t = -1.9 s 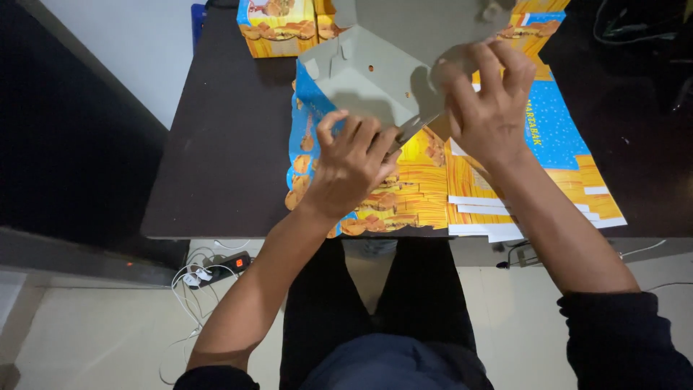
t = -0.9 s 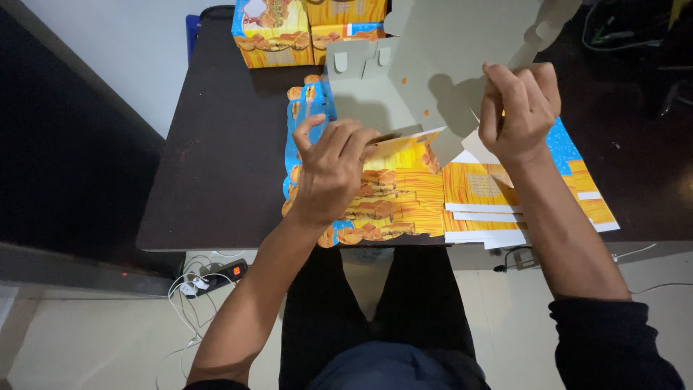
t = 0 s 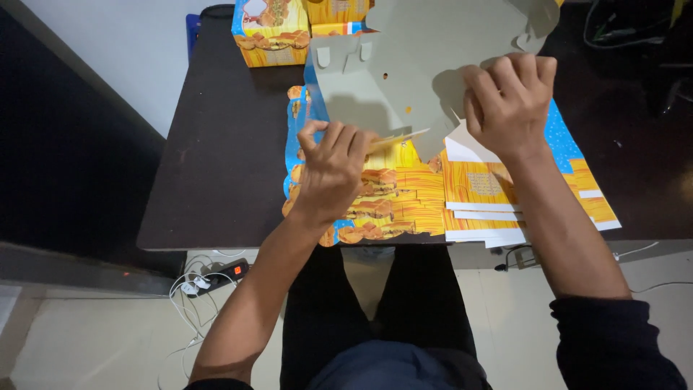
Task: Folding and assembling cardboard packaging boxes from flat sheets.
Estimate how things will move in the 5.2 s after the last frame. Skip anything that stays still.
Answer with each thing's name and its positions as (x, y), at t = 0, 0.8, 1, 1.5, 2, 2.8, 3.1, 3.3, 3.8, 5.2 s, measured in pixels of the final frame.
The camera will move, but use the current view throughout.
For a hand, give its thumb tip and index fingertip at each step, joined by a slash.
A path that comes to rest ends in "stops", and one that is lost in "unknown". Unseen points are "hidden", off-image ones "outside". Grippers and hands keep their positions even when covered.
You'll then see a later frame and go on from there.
blue and yellow cardboard box with grey interior: (412, 78) (406, 76) (403, 73) (401, 74) (401, 78) (396, 80) (392, 79) (391, 79) (390, 81) (403, 84)
left hand: (357, 134)/(368, 143) (354, 135)/(375, 128) (360, 134)/(373, 126) (369, 133)/(370, 127) (376, 144)/(385, 139) (395, 147)/(391, 149) (386, 152)/(391, 158) (388, 155)/(392, 158) (392, 163)/(394, 161) (412, 153)/(406, 147)
right hand: (480, 79)/(469, 75) (454, 120)/(444, 114) (436, 121)/(423, 119) (423, 118)/(423, 129) (416, 156)/(418, 133) (436, 112)/(434, 117) (425, 121)/(431, 116) (423, 117)/(429, 115) (416, 124)/(423, 119) (435, 136)/(426, 123)

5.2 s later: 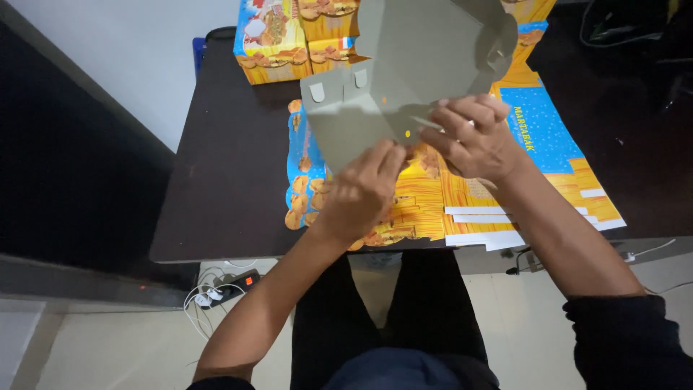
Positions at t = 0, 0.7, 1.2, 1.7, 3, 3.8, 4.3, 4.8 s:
blue and yellow cardboard box with grey interior: (394, 95) (404, 98) (404, 92) (392, 94) (379, 96) stops
left hand: (406, 161)/(400, 155) (445, 142)/(439, 139) (448, 144)/(432, 143) (575, 234)/(574, 239) (590, 316)/(606, 332) (570, 296)/(573, 300) (554, 291)/(579, 302) (571, 323)/(574, 320)
right hand: (429, 144)/(420, 131) (434, 142)/(433, 124) (457, 120)/(446, 113) (404, 163)/(410, 149) (385, 162)/(400, 159) (386, 167)/(391, 154) (387, 165)/(392, 152) (385, 160)/(397, 149)

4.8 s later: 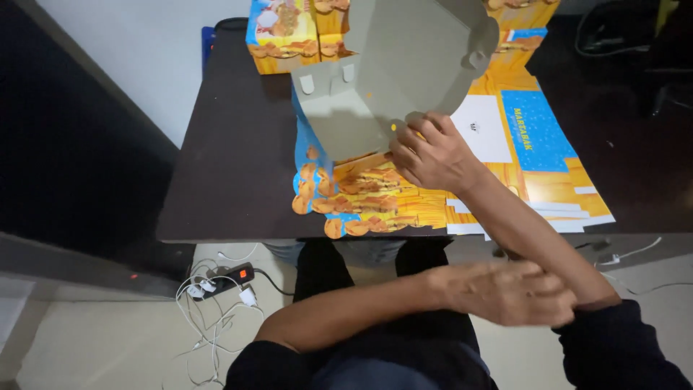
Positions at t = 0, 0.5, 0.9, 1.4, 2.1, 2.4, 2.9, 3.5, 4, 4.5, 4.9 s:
blue and yellow cardboard box with grey interior: (383, 89) (384, 91) (393, 85) (406, 91) (402, 84) (405, 90) (404, 92) (407, 92) (391, 96) (385, 103) (380, 103)
left hand: (559, 311)/(562, 308) (533, 273)/(548, 280) (414, 144)/(413, 120) (440, 121)/(416, 133) (428, 108)/(433, 114) (545, 276)/(577, 265) (552, 310)/(581, 255) (446, 138)/(422, 140) (417, 138)/(410, 134) (425, 138)/(419, 141) (428, 137)/(418, 141)
right hand: (388, 152)/(399, 143) (386, 153)/(404, 146) (407, 155)/(402, 141) (408, 150)/(397, 138) (413, 152)/(407, 136) (417, 154)/(407, 141) (413, 157)/(426, 143) (433, 163)/(429, 148) (423, 168)/(425, 164) (431, 163)/(428, 160) (434, 159)/(432, 165)

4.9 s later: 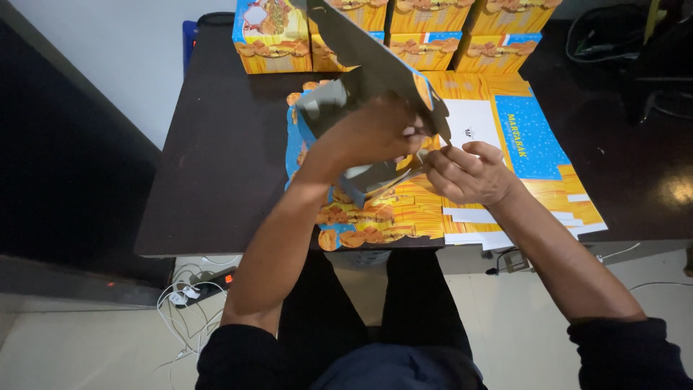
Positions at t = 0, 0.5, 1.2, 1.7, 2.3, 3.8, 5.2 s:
blue and yellow cardboard box with grey interior: (374, 106) (375, 109) (378, 109) (378, 108) (375, 110) (370, 116) (398, 107)
left hand: (423, 142)/(412, 146) (416, 153)/(423, 140) (413, 141)/(437, 129) (418, 139)/(437, 128) (418, 145)/(422, 141) (419, 147)/(414, 149) (349, 23)/(367, 28)
right hand: (428, 164)/(426, 171) (432, 155)/(435, 167) (430, 152)/(433, 159) (428, 152)/(432, 160) (429, 149)/(436, 162) (443, 157)/(453, 154) (476, 108)/(493, 90)

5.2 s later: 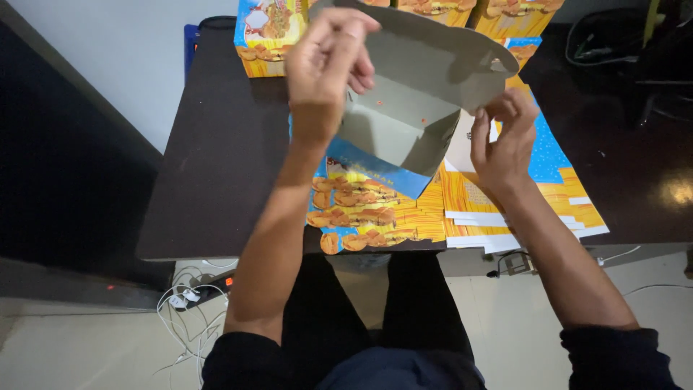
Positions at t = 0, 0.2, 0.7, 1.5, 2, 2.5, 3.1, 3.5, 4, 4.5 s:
blue and yellow cardboard box with grey interior: (403, 110) (408, 111) (394, 111) (401, 111) (393, 120) (397, 116) (411, 98) (407, 93) stops
left hand: (357, 27)/(375, 33) (404, 58)/(417, 75) (362, 87)/(319, 88) (327, 104)/(336, 102) (342, 94)/(338, 106) (463, 152)/(434, 163) (454, 126)/(453, 116) (450, 122)/(440, 124) (454, 120)/(432, 128) (455, 126)/(437, 130)
right hand: (482, 112)/(500, 94) (474, 124)/(486, 110) (480, 128)/(473, 128) (484, 106)/(499, 95) (477, 109)/(478, 105) (472, 117)/(462, 108) (466, 131)/(471, 114) (487, 119)/(484, 110) (473, 120)/(471, 113) (458, 126)/(468, 119)

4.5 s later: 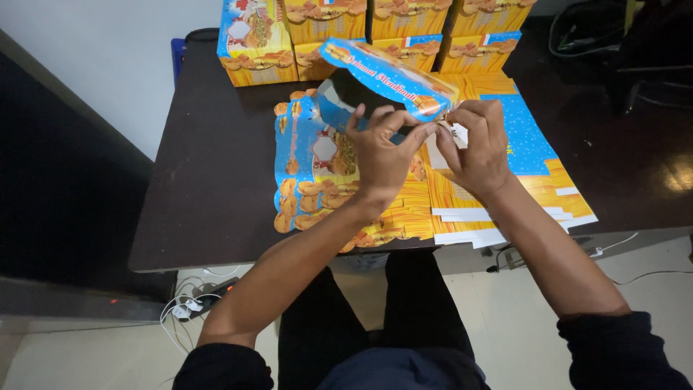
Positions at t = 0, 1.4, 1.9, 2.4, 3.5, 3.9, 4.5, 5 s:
blue and yellow cardboard box with grey interior: (384, 93) (389, 101) (388, 101) (398, 101) (392, 102) (392, 102) (391, 100) (392, 107)
left hand: (437, 126)/(421, 131) (444, 136)/(420, 140) (431, 124)/(416, 128) (431, 130)/(420, 132) (438, 132)/(430, 119) (439, 127)/(433, 119) (428, 127)/(429, 125) (440, 131)/(430, 139)
right hand: (440, 126)/(449, 118) (441, 125)/(450, 123) (438, 123)/(443, 113) (446, 131)/(448, 116) (441, 132)/(455, 117) (436, 135)/(454, 120) (433, 140)/(451, 126) (447, 129)/(464, 133)

